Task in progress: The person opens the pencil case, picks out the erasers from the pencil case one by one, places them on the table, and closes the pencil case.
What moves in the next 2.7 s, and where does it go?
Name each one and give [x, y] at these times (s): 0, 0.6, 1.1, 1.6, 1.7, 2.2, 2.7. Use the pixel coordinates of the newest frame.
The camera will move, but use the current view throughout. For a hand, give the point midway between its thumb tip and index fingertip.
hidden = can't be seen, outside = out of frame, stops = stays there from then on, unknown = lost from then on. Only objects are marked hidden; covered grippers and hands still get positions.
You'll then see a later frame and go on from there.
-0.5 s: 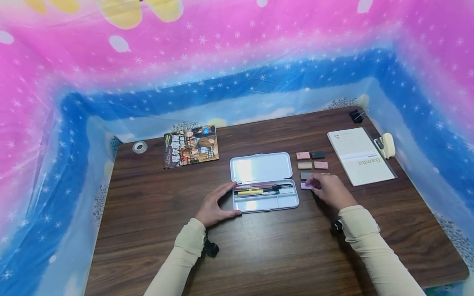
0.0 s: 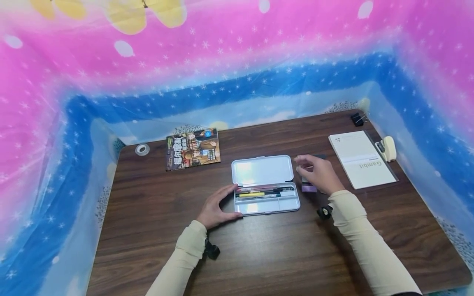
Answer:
left hand: [236, 197] [233, 197] [231, 194] [231, 191] [231, 191] [232, 192] [212, 186]
right hand: [289, 164] [282, 153] [290, 174] [287, 198] [287, 198] [287, 198] [309, 170]

